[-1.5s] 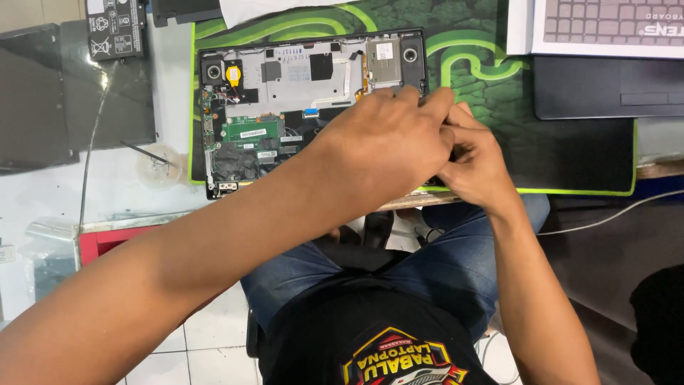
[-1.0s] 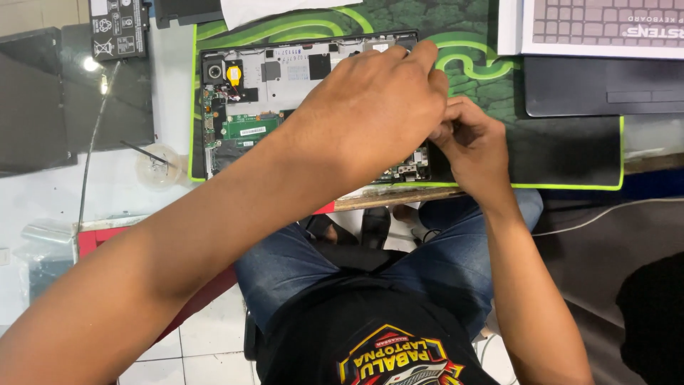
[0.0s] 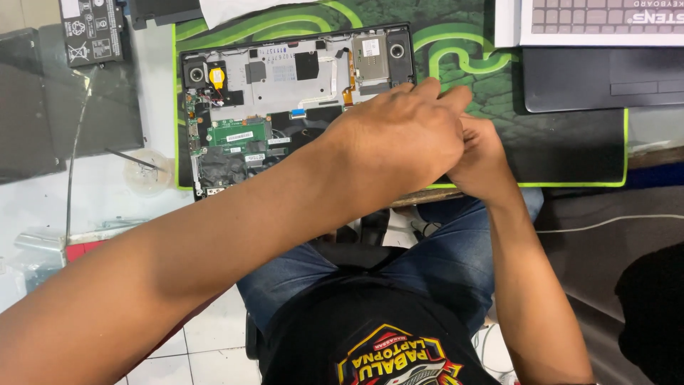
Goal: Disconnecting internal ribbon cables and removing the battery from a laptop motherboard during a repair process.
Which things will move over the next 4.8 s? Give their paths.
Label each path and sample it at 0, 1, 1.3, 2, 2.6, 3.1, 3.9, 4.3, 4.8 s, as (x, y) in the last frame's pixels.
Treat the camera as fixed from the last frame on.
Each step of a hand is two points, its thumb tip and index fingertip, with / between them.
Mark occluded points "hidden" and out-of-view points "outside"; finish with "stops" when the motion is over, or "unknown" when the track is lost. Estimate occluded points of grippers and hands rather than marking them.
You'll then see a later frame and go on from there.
left hand: (410, 146)/(440, 133) (436, 133)/(451, 129) (434, 140)/(472, 119) (429, 125)/(438, 124) (416, 118)/(428, 124) (405, 137)/(412, 144) (432, 140)/(429, 155) (443, 142)/(450, 136) (445, 140)/(443, 141)
right hand: (413, 143)/(415, 128) (416, 144)/(439, 144) (421, 142)/(448, 145) (421, 147)/(456, 165) (423, 141)/(443, 170) (463, 136)/(447, 138) (411, 153)/(428, 163) (406, 147)/(418, 151) (421, 146)/(429, 144)

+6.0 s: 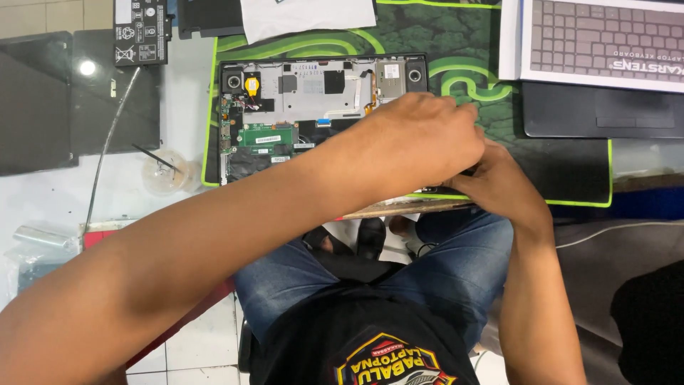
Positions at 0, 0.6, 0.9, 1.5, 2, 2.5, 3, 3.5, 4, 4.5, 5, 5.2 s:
left hand: (456, 135)/(452, 148) (423, 134)/(439, 147) (431, 139)/(438, 144) (460, 138)/(460, 137) (474, 151)/(470, 164) (473, 152)/(466, 157) (491, 142)/(483, 144) (475, 140)/(479, 140) (477, 155)/(484, 138) (426, 132)/(438, 143) (434, 153)/(440, 164) (434, 151)/(439, 164)
right hand: (441, 176)/(436, 161) (453, 146)/(460, 162) (441, 154)/(452, 168) (441, 157)/(457, 169) (427, 158)/(446, 170) (427, 157)/(449, 169) (432, 159)/(455, 171) (432, 155)/(458, 167) (430, 154)/(458, 166) (441, 158)/(450, 165) (464, 167)/(462, 170) (439, 175)/(455, 186)

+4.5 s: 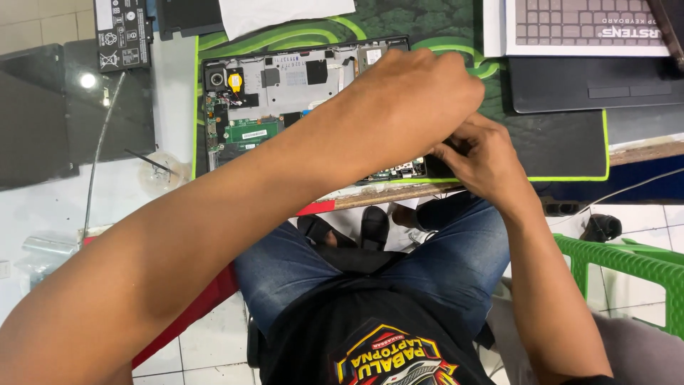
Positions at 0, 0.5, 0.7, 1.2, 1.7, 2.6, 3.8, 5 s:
small screwdriver with yellow-green handle: hidden hidden hidden hidden hidden hidden (387, 93) (170, 63)
left hand: (413, 113)/(425, 124) (422, 135)/(428, 145) (422, 133)/(428, 146) (455, 140)/(456, 139) (438, 133)/(429, 127) (470, 153)/(498, 132) (363, 91)/(350, 106) (169, 78)/(169, 93)
right hand: (432, 140)/(443, 147) (456, 148)/(453, 151) (432, 158)/(448, 168) (433, 157)/(454, 169) (424, 156)/(448, 168) (431, 154)/(461, 168) (435, 145)/(440, 147) unknown

